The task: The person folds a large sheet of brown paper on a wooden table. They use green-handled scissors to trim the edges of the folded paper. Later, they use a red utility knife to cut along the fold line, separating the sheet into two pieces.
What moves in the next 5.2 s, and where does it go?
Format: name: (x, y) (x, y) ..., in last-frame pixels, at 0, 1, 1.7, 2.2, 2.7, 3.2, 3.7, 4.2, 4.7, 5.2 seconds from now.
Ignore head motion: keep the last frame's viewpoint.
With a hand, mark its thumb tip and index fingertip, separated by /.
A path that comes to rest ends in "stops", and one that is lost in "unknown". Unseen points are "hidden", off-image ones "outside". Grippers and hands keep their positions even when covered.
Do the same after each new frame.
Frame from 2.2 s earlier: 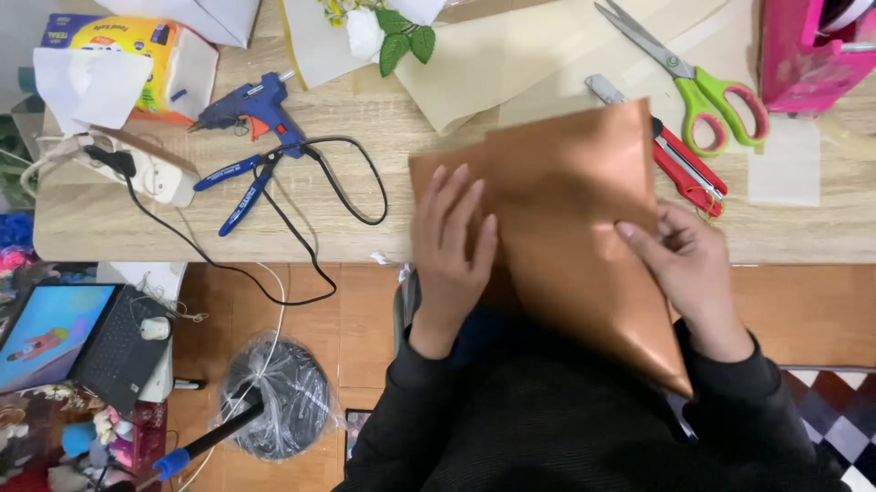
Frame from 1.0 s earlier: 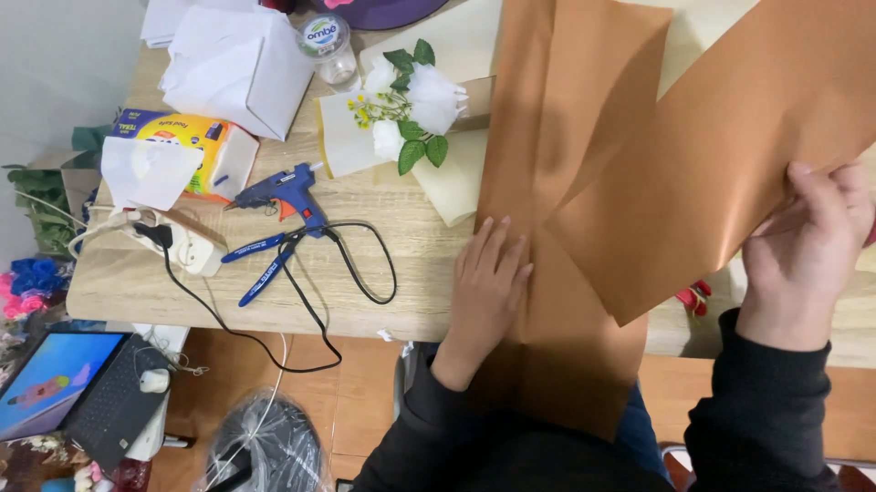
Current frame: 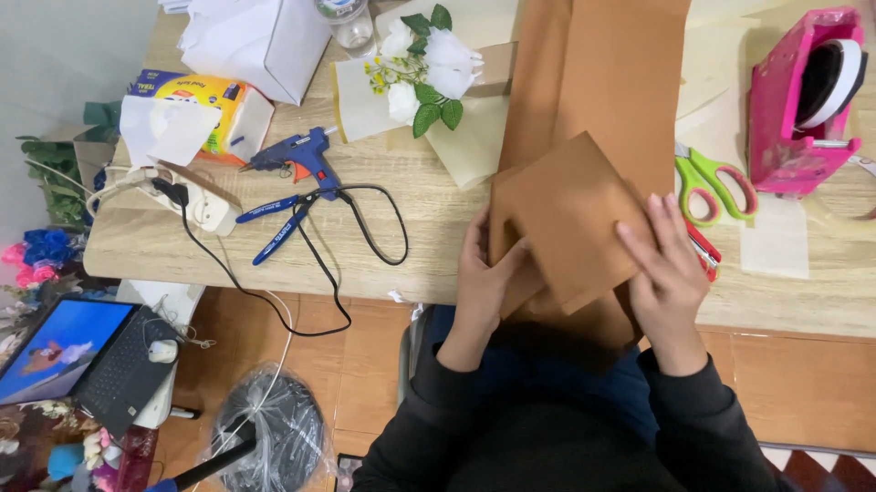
long brown paper sheet: (595, 102) (595, 102) (595, 102) (595, 102) (595, 102) (575, 157) (585, 202) (631, 241) (661, 242) (638, 282)
short brown paper sheet: (572, 221) (706, 236) (708, 139) (758, 91) (728, 147) stops
pink tape dispenser: (803, 102) (803, 102) (825, 95) outside (826, 95) (791, 122) stops
left hand: (533, 239)/(494, 199) (606, 279)/(584, 223) (641, 175)/(636, 128) (732, 148)/(725, 91) (610, 157)/(630, 131) (514, 279)/(473, 232) (490, 224)/(497, 205) (552, 297)/(504, 279) (582, 318)/(584, 324) (544, 345)/(574, 338)
right hand: (650, 248)/(617, 228) (763, 235)/(754, 226) (766, 157)/(853, 135) (814, 154)/outside (750, 163)/(875, 131) (647, 317)/(660, 335) (671, 324)/(673, 302) (771, 381)/(746, 338) (815, 381)/(824, 356) (716, 385)/(731, 322)

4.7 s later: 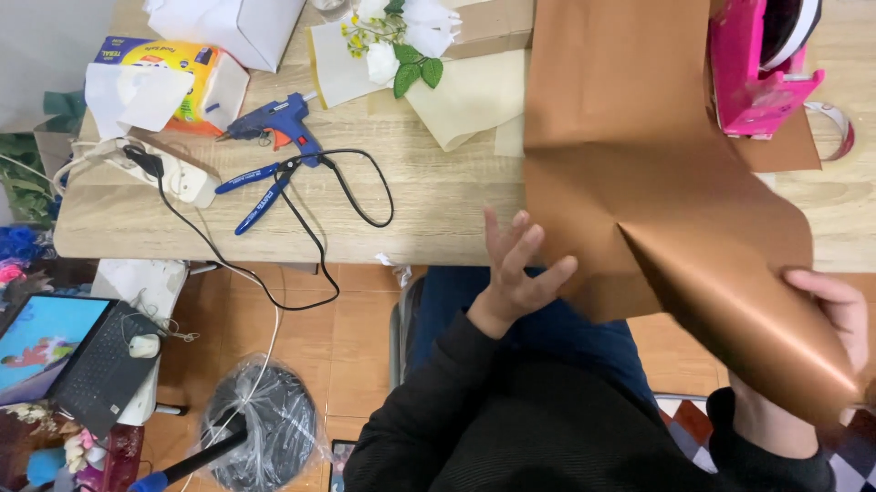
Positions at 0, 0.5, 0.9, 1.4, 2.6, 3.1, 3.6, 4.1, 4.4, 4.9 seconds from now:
long brown paper sheet: (643, 184) (623, 219) (623, 194) (610, 187) (591, 212) (568, 249) (599, 255) stops
left hand: (570, 263)/(573, 263) (534, 284)/(564, 275) (525, 238)/(564, 241) (491, 257)/(539, 252) (530, 180)/(511, 164) (495, 198)/(489, 209) (565, 231)/(529, 169) (548, 225)/(559, 208) (544, 229)/(550, 202) (535, 235)/(541, 211)
right hand: (791, 303)/(798, 282) (699, 320)/(712, 255) (732, 293)/(684, 239) (698, 263)/(649, 260) (697, 243)/(729, 214) (669, 184)/(678, 187) (655, 197)/(670, 195) (641, 208)/(649, 211) (642, 209)/(650, 214) (651, 201)/(659, 207)

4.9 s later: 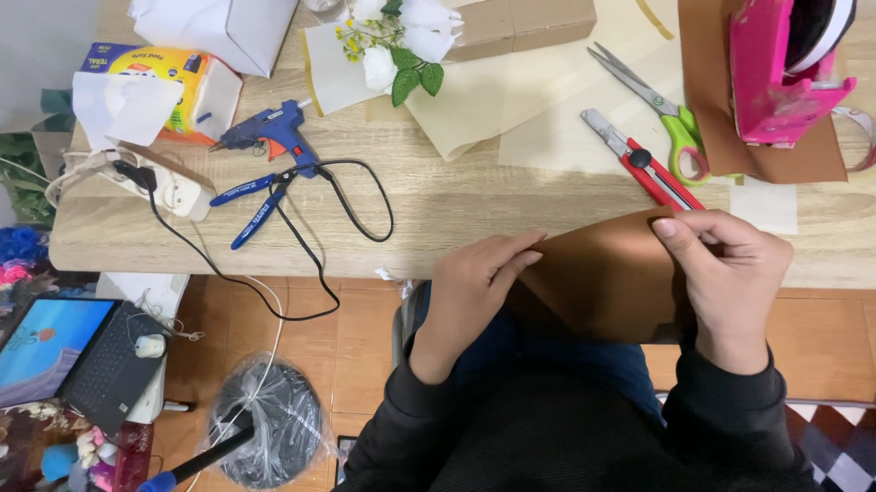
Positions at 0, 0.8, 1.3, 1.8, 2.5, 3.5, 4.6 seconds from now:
long brown paper sheet: (602, 280) (494, 199) (476, 197) (475, 195) (473, 196) (477, 196) (456, 186)
left hand: (536, 258)/(543, 233) (383, 214)/(381, 205) (369, 218)/(367, 208) (372, 220)/(365, 211) (375, 221)/(366, 208) (367, 216)/(364, 205) (588, 143)/(582, 108)
right hand: (659, 219)/(668, 225) (504, 229)/(540, 157) (502, 215)/(536, 151) (514, 218)/(533, 155) (513, 220)/(532, 155) (519, 210)/(548, 146) (524, 206)/(559, 137)

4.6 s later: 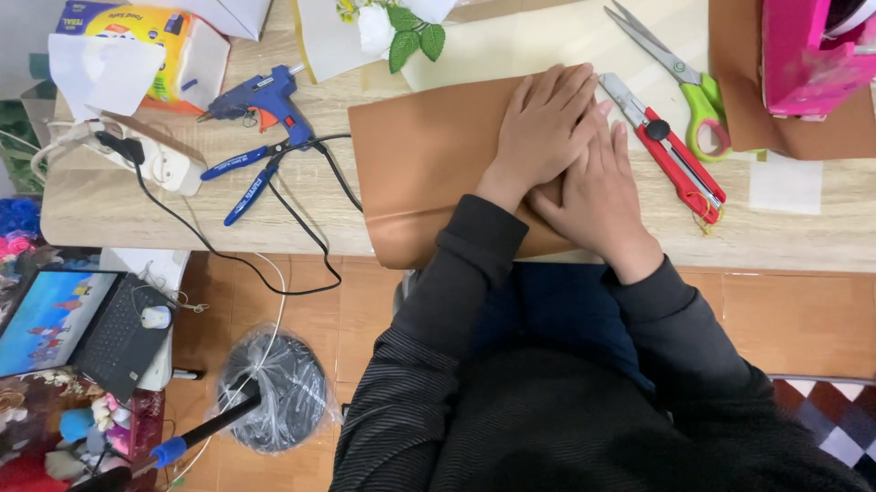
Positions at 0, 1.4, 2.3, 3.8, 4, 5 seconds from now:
long brown paper sheet: (458, 161) (492, 172) (480, 174) (518, 169) (521, 177) (515, 183)
left hand: (601, 116)/(596, 76) (473, 166)/(487, 160) (440, 236)/(452, 227) (572, 255)/(578, 189) (575, 226)/(569, 185) (544, 159)/(512, 88)
right hand: (529, 184)/(570, 109) (586, 281)/(613, 218) (588, 248)/(589, 230) (602, 92)/(615, 33) (725, 123)/(718, 119) (707, 113)/(723, 83)

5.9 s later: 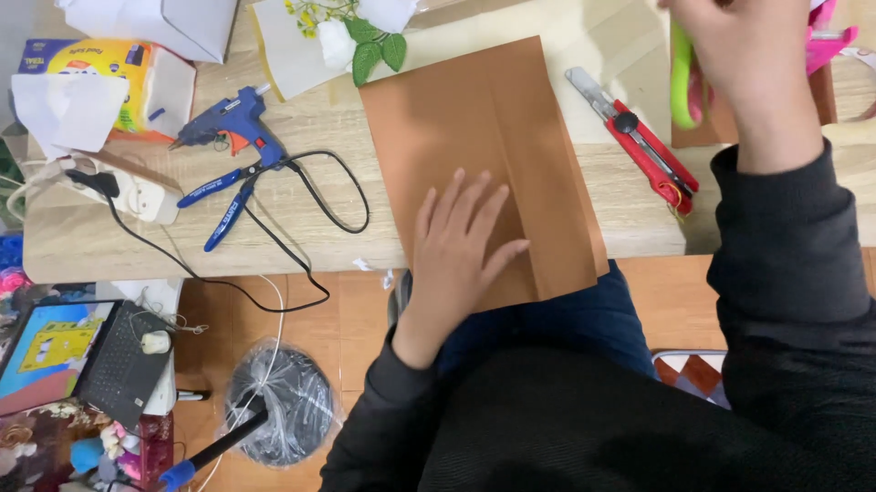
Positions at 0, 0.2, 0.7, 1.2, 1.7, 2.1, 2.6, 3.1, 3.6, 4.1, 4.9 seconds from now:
green-handled scissors: (684, 55) (591, 133) (581, 135) (597, 150) (653, 262) (671, 351) (651, 360) (648, 340) (633, 320) stops
left hand: (526, 239)/(503, 191) (529, 231)/(511, 156) (529, 227)/(506, 156) (507, 205)/(493, 177) (492, 162)/(463, 109) (500, 172)/(526, 165) (566, 232)/(543, 149) stops
right hand: outside/(692, 5) (587, 130)/(582, 110) (597, 147)/(602, 136) (614, 199)/(624, 171) (652, 321)/(641, 289) (668, 403)/(657, 371) (663, 400)/(630, 375) (663, 389)/(633, 364) (649, 370)/(627, 341) (644, 369)/(627, 344) (637, 374)/(627, 349)

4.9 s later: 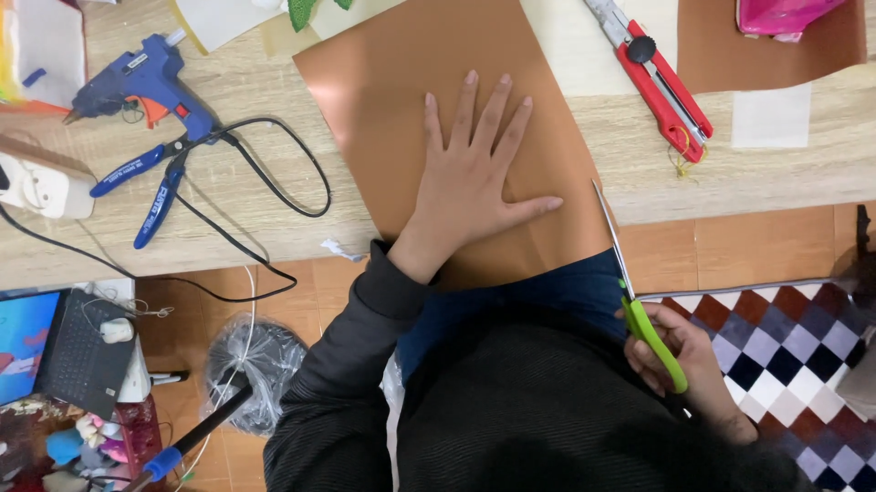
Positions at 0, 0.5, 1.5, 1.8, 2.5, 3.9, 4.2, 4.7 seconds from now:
green-handled scissors: (630, 294) (623, 267) (625, 260) (620, 260) (619, 255) (618, 249) stops
right hand: (632, 343)/(619, 316) (625, 316)/(611, 296) (649, 311)/(613, 290) (630, 306)/(603, 286) (623, 304)/(608, 280) (617, 294)/(600, 276) stops

